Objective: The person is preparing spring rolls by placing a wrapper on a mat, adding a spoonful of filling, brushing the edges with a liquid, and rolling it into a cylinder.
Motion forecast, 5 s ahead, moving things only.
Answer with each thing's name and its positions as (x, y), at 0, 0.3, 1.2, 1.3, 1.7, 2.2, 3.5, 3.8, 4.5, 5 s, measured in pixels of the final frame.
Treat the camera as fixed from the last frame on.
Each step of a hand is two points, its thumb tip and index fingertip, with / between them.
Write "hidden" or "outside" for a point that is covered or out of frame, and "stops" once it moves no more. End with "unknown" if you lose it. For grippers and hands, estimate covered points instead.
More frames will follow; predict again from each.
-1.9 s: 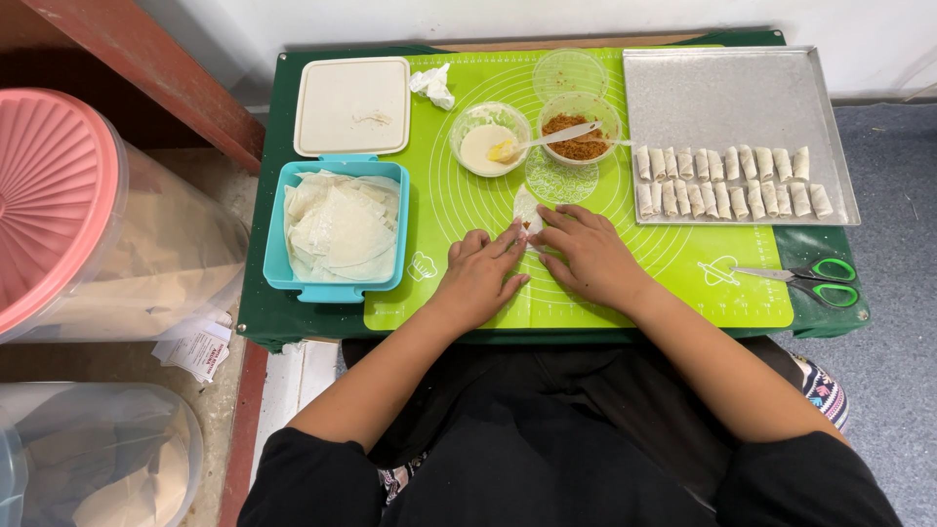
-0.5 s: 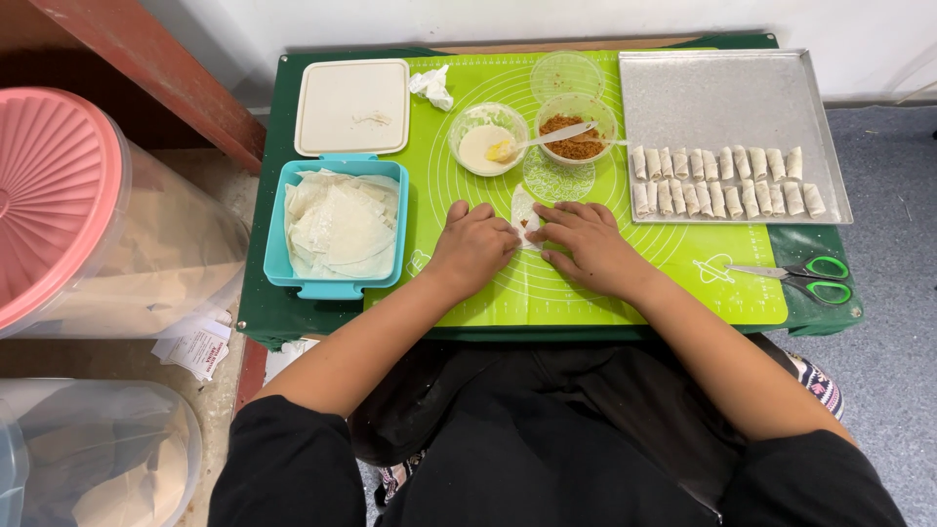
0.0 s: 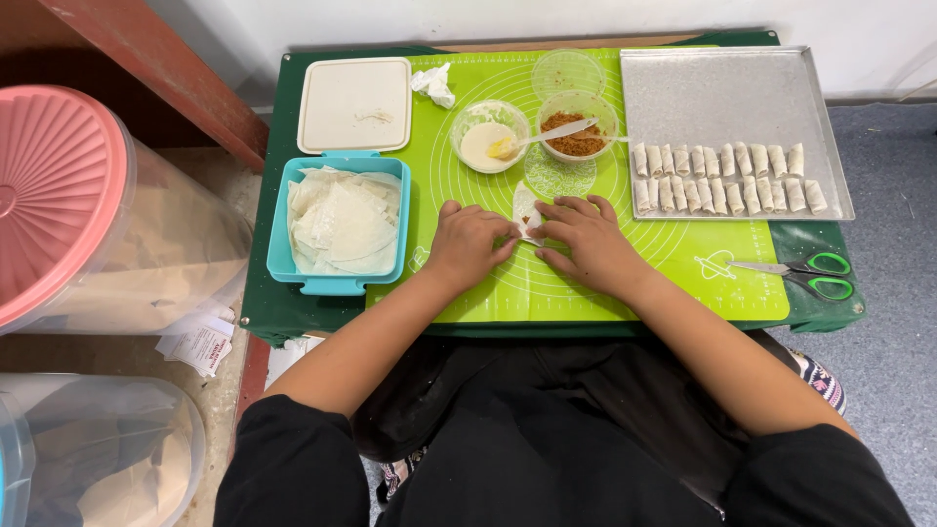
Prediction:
right hand: (539, 253)/(540, 240) (534, 250)/(539, 241) (531, 245)/(534, 240) (532, 243)/(535, 239) (537, 240)/(538, 236) (536, 233)/(541, 232) (541, 237)/(544, 235) (540, 230)/(547, 228) (544, 233)/(548, 226) (545, 226)/(550, 226)

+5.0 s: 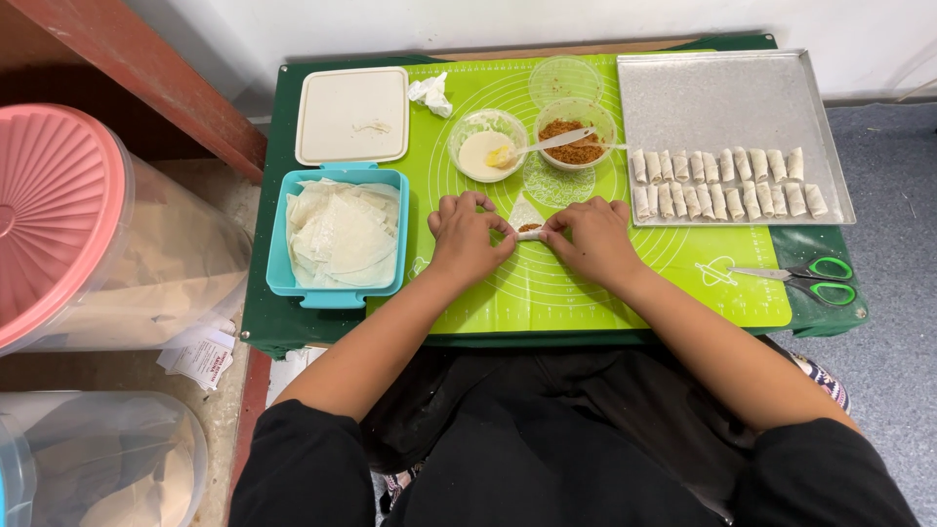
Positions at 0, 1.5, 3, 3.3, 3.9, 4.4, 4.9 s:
left hand: (510, 239)/(504, 241) (512, 239)/(509, 239) (508, 232)/(506, 230) (509, 230)/(507, 224) (508, 224)/(501, 221) (506, 225)/(500, 214) (505, 229)/(500, 228)
right hand: (545, 236)/(550, 235) (541, 232)/(547, 227) (540, 224)/(547, 218) (542, 217)/(547, 214) (539, 210)/(545, 209) (538, 213)/(539, 208) (533, 218)/(536, 211)

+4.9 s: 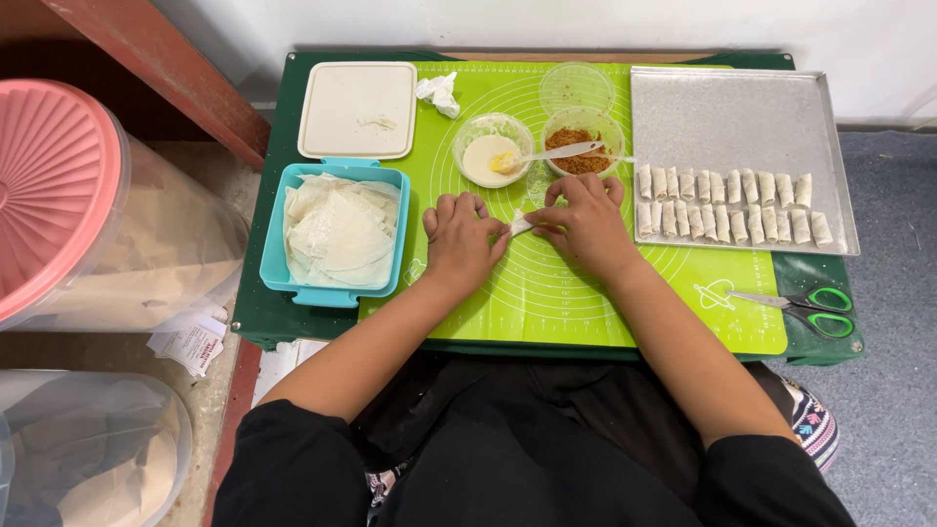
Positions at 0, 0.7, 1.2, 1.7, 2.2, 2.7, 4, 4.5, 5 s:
left hand: (504, 237)/(499, 237) (508, 236)/(504, 232) (507, 235)/(503, 225) (510, 250)/(516, 232) (515, 252)/(516, 227) (510, 237)/(516, 225) (513, 231)/(508, 226) stops
right hand: (533, 229)/(536, 222) (534, 223)/(539, 215) (531, 218)/(537, 216) (529, 214)/(537, 209) (547, 217)/(536, 221) (549, 212)/(536, 216) (532, 218)/(536, 214) (529, 215)/(535, 216) (537, 213)/(530, 218)

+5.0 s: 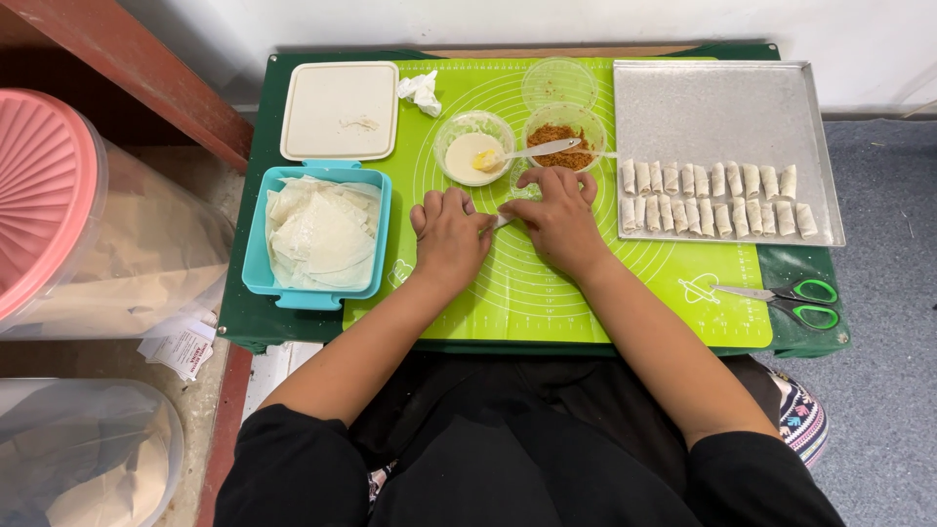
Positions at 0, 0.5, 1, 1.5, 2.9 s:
white spring roll wrapper with filling: (501, 221) (500, 222) (501, 220) (508, 212) (811, 185)
left hand: (487, 232)/(488, 228) (489, 235)/(490, 227) (487, 230)/(484, 226) (490, 218)/(489, 215) (592, 206)/(584, 186)
right hand: (517, 211)/(510, 216) (521, 215)/(510, 218) (518, 218)/(513, 215) (525, 200)/(522, 199) (815, 174)/(824, 168)

